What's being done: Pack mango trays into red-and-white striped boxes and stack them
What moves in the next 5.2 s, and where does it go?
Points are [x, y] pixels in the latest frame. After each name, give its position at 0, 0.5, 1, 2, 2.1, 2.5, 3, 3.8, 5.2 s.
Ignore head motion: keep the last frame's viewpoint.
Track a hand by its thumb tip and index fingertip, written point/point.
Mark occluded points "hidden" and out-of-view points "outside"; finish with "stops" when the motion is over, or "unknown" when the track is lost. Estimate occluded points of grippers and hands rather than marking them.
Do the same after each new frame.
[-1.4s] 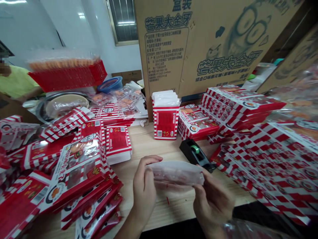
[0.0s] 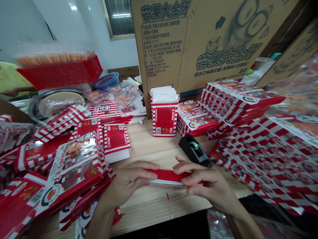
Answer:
red-and-white striped window box: [167, 179] [173, 179] [173, 174] [177, 163] [172, 159] [121, 167] [49, 178] stops
red-and-white striped window box: [164, 118] [164, 118] [164, 118] [164, 118] [164, 118] [165, 119] [160, 121] [176, 180] [171, 184]
left hand: [150, 179]/[158, 178] [156, 180]/[156, 183] [157, 176]/[159, 174] [170, 173]/[177, 157] [168, 170]/[171, 153] unknown
right hand: [187, 192]/[184, 184] [211, 155]/[205, 157] [214, 166]/[211, 170] [176, 168]/[190, 153] [175, 168]/[180, 154] [167, 127]/[174, 121] [165, 130]/[167, 128] [191, 181]/[210, 173] [191, 196]/[185, 188]

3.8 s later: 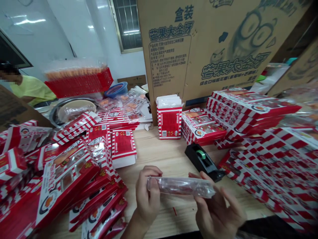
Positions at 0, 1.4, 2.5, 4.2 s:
red-and-white striped window box: [180, 187] [175, 190] [178, 180] [73, 168]
left hand: [152, 176]/[160, 175] [162, 203]/[172, 193] [162, 187]/[170, 182] [60, 196]/[72, 181]
right hand: [197, 191]/[217, 184] [197, 205]/[190, 197] [222, 177]/[222, 182] [100, 143]/[103, 138]

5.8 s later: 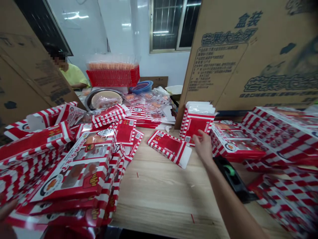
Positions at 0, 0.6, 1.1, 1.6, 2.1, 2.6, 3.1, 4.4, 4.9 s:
red-and-white striped window box: [197, 127] [189, 134] [206, 190] [206, 188] [212, 192] [212, 196] [207, 187] [221, 189] [200, 200]
right hand: [192, 133]/[196, 129] [200, 129]/[204, 129] [225, 206]/[232, 195] [233, 195]/[231, 181] [223, 198]/[224, 186] [229, 216]/[225, 206] [260, 184]/[248, 187] [215, 192]/[236, 181] [228, 157]/[227, 151]

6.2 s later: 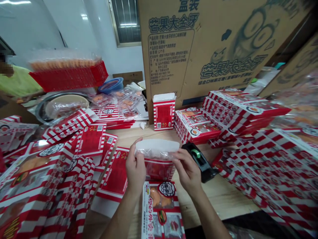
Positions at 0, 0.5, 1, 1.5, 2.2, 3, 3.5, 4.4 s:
red-and-white striped window box: [157, 159] [153, 168] [151, 168] [150, 168] [149, 166] [164, 165] [168, 164] [168, 205]
left hand: [141, 151]/[143, 141] [141, 156]/[148, 155] [143, 160]/[146, 161] [145, 168]/[149, 163] [142, 169]/[150, 165] [150, 162]/[155, 159] [158, 164]/[163, 161] outside/[179, 208]
right hand: [172, 159]/[170, 157] [167, 159]/[170, 163] [163, 161]/[163, 159] [168, 163]/[162, 160] [165, 171]/[161, 168] [216, 176]/[215, 180] [201, 176]/[211, 158] [180, 114]/[183, 108]

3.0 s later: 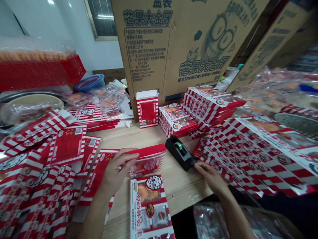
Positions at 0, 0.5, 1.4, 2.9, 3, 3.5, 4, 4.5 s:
red-and-white striped window box: [147, 160] [151, 159] [153, 197] [152, 206] stops
red-and-white striped window box: [148, 110] [148, 110] [148, 110] [145, 155] [145, 157] [144, 160] [145, 164] [142, 163]
left hand: [133, 159]/[138, 156] [141, 160]/[146, 157] [157, 229]/[163, 198] [128, 144]/[124, 134] [126, 146]/[124, 136] [128, 150]/[136, 141] [131, 159]/[138, 158] [130, 161]/[135, 160]
right hand: [194, 163]/[194, 167] [180, 165]/[188, 148] [161, 110]/[164, 104] [162, 154]/[166, 141] [161, 155]/[158, 147] [161, 148]/[159, 144] [154, 151]/[154, 147] [157, 161]/[153, 157]

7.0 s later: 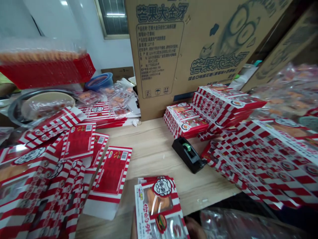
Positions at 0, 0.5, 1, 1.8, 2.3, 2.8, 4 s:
red-and-white striped window box: [160, 211] [187, 139] [196, 109] [194, 108] stops
flat red striped box with open flap: [110, 177] [110, 177] [110, 177] [129, 182] [135, 193] [138, 214] [146, 209]
clear plastic tray of mango sweets: hidden hidden hidden hidden [114, 122] [147, 150] [156, 144]
left hand: [152, 221]/[147, 197] [173, 140]/[158, 129] [184, 112]/[182, 110] [121, 117]/[121, 118] [94, 128]/[96, 132] [118, 157]/[118, 156] [120, 162]/[130, 166]

